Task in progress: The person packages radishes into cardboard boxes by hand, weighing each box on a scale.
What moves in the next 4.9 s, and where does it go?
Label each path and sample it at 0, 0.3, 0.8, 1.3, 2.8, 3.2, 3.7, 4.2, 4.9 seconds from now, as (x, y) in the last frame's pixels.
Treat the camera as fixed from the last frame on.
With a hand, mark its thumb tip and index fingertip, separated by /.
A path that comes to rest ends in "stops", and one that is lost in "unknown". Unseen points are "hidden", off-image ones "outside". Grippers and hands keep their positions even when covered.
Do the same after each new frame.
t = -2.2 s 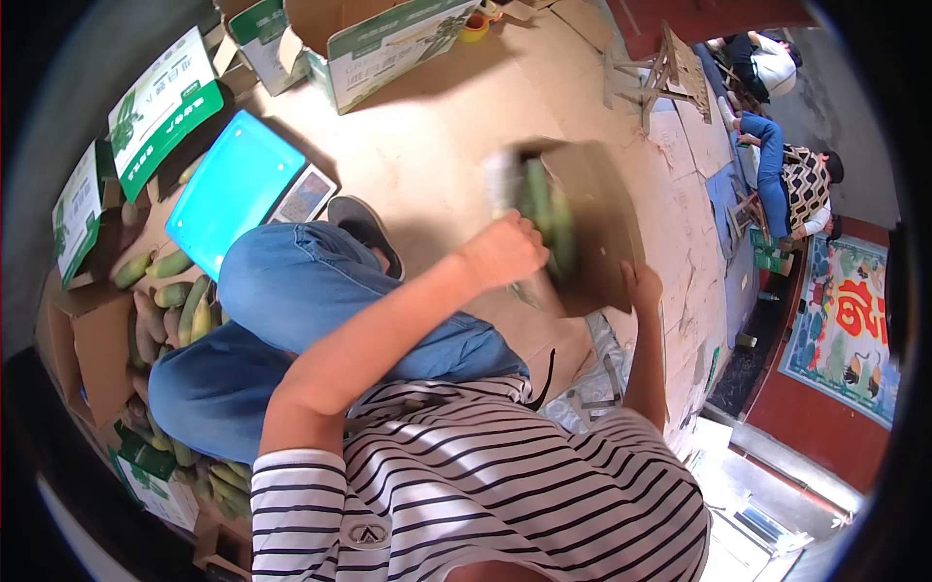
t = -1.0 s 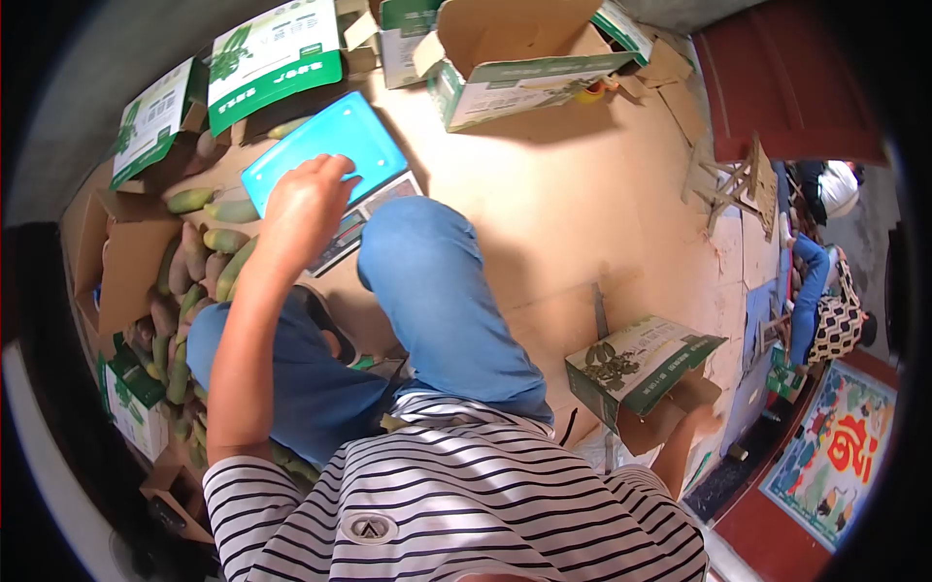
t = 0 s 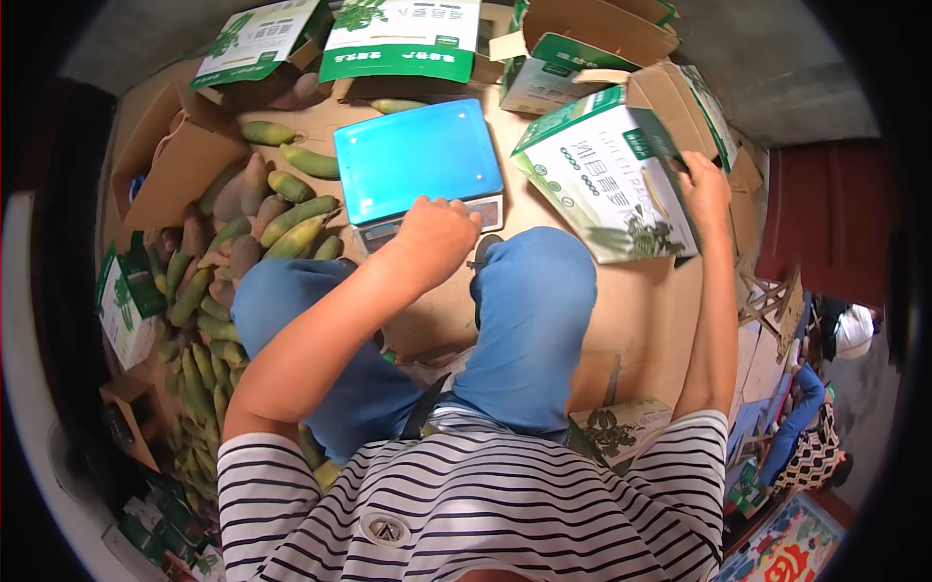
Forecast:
green and white cardboard box: (619, 172) (559, 149) (423, 130) (415, 125) (400, 126) (398, 120) (401, 122) (426, 111) (404, 136)
brownish purple radish: (245, 258) (245, 258) (245, 258) (245, 258) (245, 258) (244, 256) (220, 268) (331, 84) hidden
left hand: (463, 243)/(456, 228) (462, 241)/(456, 226) (426, 204)/(431, 174) (453, 243)/(452, 231) (250, 279)/(224, 265) (260, 269)/(235, 252) (243, 272)/(197, 274) (351, 116)/(308, 67) (272, 424)/(247, 424)
right hand: (679, 166)/(679, 158) (672, 136)/(665, 107) (383, 177)/(382, 165) (419, 181)/(417, 180) (430, 158)/(412, 152) (427, 161)/(406, 152) (428, 161)/(417, 157) (436, 161)/(412, 154) (424, 147)/(404, 136)

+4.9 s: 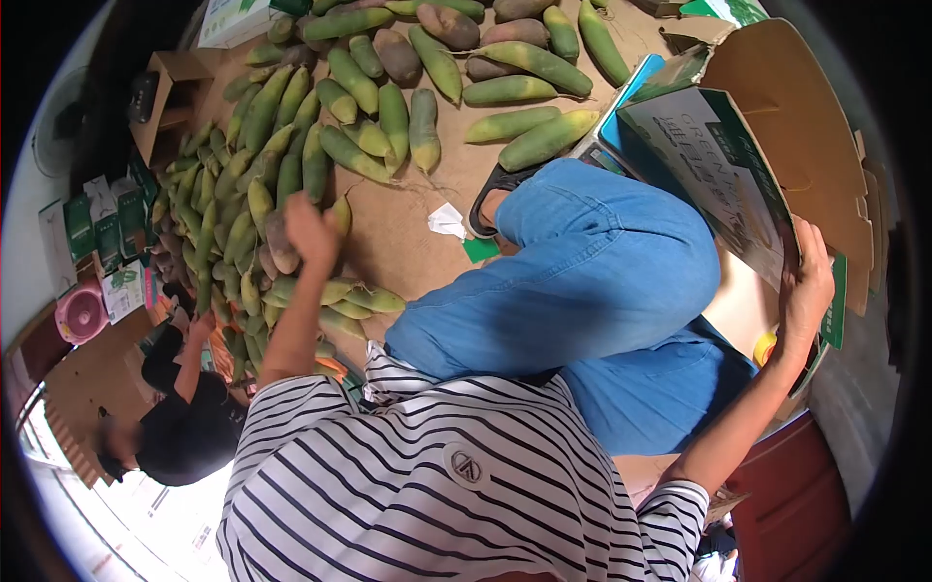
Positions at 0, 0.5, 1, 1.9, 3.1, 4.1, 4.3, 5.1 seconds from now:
green and white cardboard box: (750, 167) (740, 153) (740, 161) (737, 160) (775, 172) (788, 176) (794, 182) (793, 197)
brownish purple radish: (282, 242) (296, 215) (468, 74) (468, 92) (468, 92) (464, 87) (477, 103) (777, 170)
green radish: hidden hidden hidden (420, 53) hidden (512, 32) stops
green radish with long root: hidden hidden hidden hidden (515, 1) (781, 182) stops
left hand: (326, 212)/(300, 192) (317, 219)/(281, 218) (355, 295)/(353, 273) (326, 140)/(309, 125) (576, 22)/outside (486, 95)/(449, 92) (480, 107)/(476, 110) (783, 91)/(777, 42)
right hand: (794, 238)/(796, 215) (797, 231)/(802, 208) (803, 237)/(807, 212) (805, 234)/(809, 212) (790, 238)/(796, 212) (791, 255)/(796, 227) (790, 259)/(794, 242) (788, 258)/(795, 243)

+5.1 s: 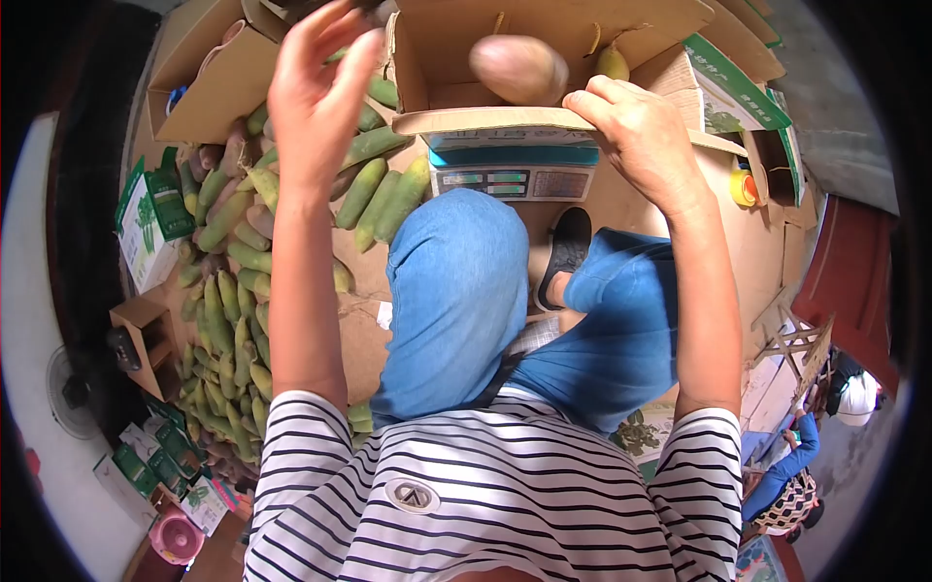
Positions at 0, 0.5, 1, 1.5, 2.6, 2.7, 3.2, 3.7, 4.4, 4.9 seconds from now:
green and white cardboard box: (546, 73) (526, 67) (532, 77) (544, 79) (524, 80) (521, 79) (530, 65) (543, 72) (522, 85) (511, 82)
brownish purple radish: (518, 68) (457, 89) stops
green radish: (266, 188) (266, 188) (266, 188) (266, 188) (274, 194) (275, 197) (305, 205) (319, 67) (509, 73) (509, 73)
green radish: (403, 198) (403, 198) (329, 141) (557, 21) hidden hidden (509, 92) hidden hidden hidden
left hand: (384, 41)/(353, 8) (409, 225)/(383, 206) (342, 193)/(316, 182) (530, 55)/outside (297, 209)/(272, 210) (307, 217)/(281, 219) (331, 216)/(334, 224) (338, 140)/(303, 97) (326, 253)/(311, 258) (347, 256)/(338, 274)
right hand: (603, 124)/(589, 108) (596, 118)/(580, 101) (596, 113)/(578, 95) (598, 118)/(582, 99) (590, 115)/(570, 91) (592, 114)/(572, 91) (593, 115)/(582, 99) (591, 112)/(584, 102) (597, 116)/(573, 96) (590, 114)/(565, 91)

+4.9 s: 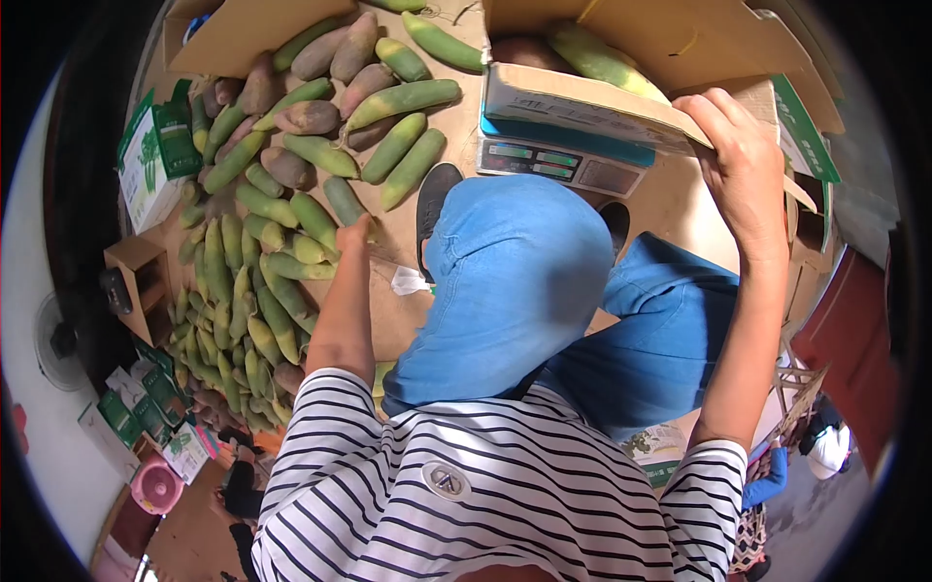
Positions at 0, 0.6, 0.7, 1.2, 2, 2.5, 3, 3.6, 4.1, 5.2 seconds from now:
grayish green radish: (349, 208) (395, 3) outside hidden hidden hidden hidden (692, 84) stops
green radish: (412, 169) (412, 169) (412, 169) (412, 169) (412, 170) (622, 28) (650, 70) stops
green radish: (393, 147) (393, 147) (393, 147) (393, 147) (393, 147) (393, 147) (393, 143) (412, 148) (374, 100) hidden
left hand: (367, 212)/(355, 229) (411, 95)/(367, 46) (551, 16)/outside (400, 166)/(383, 156) (402, 196)/(403, 201) (524, 19)/outside (388, 171)/(366, 154) (414, 180)/(393, 171) (390, 156)/(357, 131) (847, 279)/(876, 205)
right hand: (699, 138)/(686, 107) (696, 134)/(699, 129) (695, 134)/(697, 129) (699, 137)/(701, 129) (700, 138)/(699, 123) (699, 137)/(700, 126) (702, 143)/(697, 126) (703, 136)/(690, 110) (699, 140)/(691, 115) (749, 158)/(786, 117)

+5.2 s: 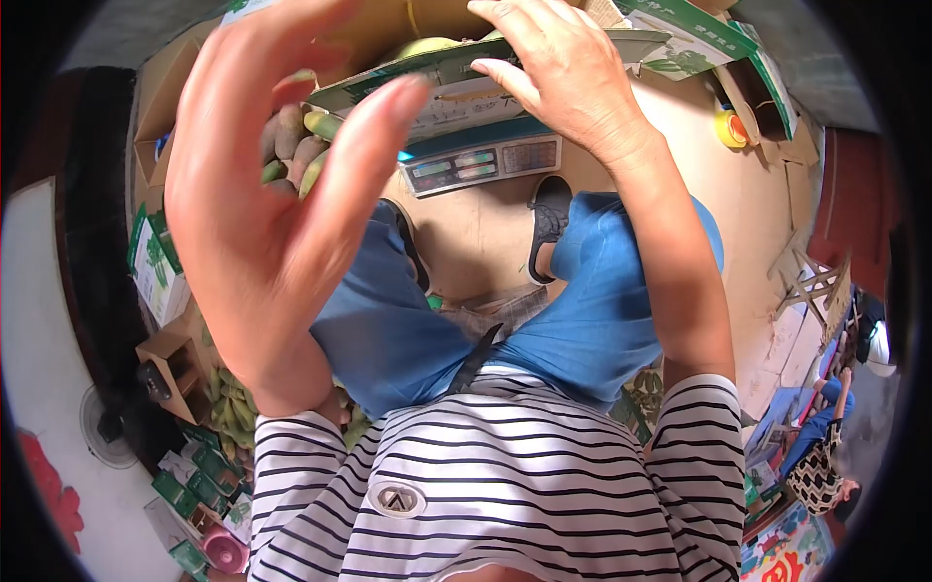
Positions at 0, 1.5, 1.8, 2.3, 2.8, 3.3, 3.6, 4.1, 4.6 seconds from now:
green and white cardboard box: (466, 65) (463, 50) (627, 119) (713, 369) (689, 354) stops
green and white cardboard box: (684, 36) (684, 36) (684, 36) (684, 36) (684, 36) (684, 36) outside (691, 79) (451, 13)
left hand: (373, 73)/(359, 3) (499, 66)/(491, 62) (660, 211)/(666, 206) (750, 335)/(764, 327) (604, 123)/(599, 106) (544, 128)/(544, 100) (537, 135)/(535, 104) (539, 162)/(539, 147) (532, 165)/(534, 153)
right hand: (493, 60)/(490, 1) outside (734, 142)/(751, 152) (722, 406)/(716, 420) (790, 332)/(790, 338) (696, 27)/outside (696, 46)/(695, 35) (765, 89)/(771, 98) (543, 64)/(542, 55)

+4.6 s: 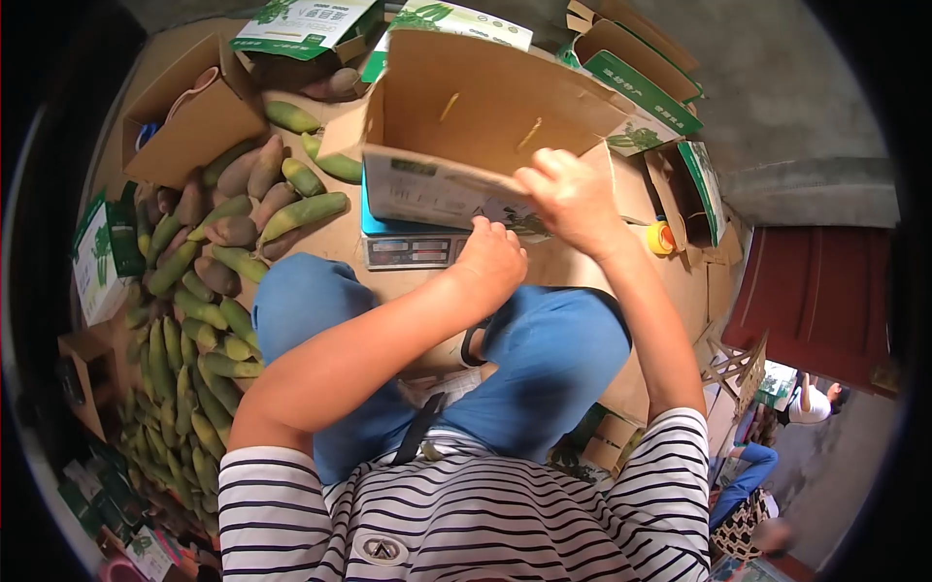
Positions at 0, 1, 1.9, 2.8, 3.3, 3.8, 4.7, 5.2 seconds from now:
green and white cardboard box: (488, 138) (443, 138) (442, 148) (469, 147) (441, 162) (440, 159) (443, 154) (445, 151)
long green radish: (303, 215) (303, 215) (321, 239) (400, 166) (417, 178) stops
pale green radish: hidden (235, 347) (235, 347) (235, 347) (235, 347) (240, 345) (389, 160) (358, 176)
green radish: (240, 263) (240, 263) (240, 263) (240, 263) (240, 263) (240, 263) (240, 263) (273, 300)
left hand: (499, 268)/(502, 258) (353, 243)/(342, 207) (300, 267)/(303, 284) (410, 141)/(410, 134) (229, 272)/(220, 274) (246, 339)/(241, 349) (251, 174)/(248, 158) (285, 292)/(283, 306)
right hand: (536, 194)/(539, 188) (499, 203)/(470, 180) (493, 206)/(473, 184) (486, 201)/(481, 193) (495, 206)/(473, 188) stops

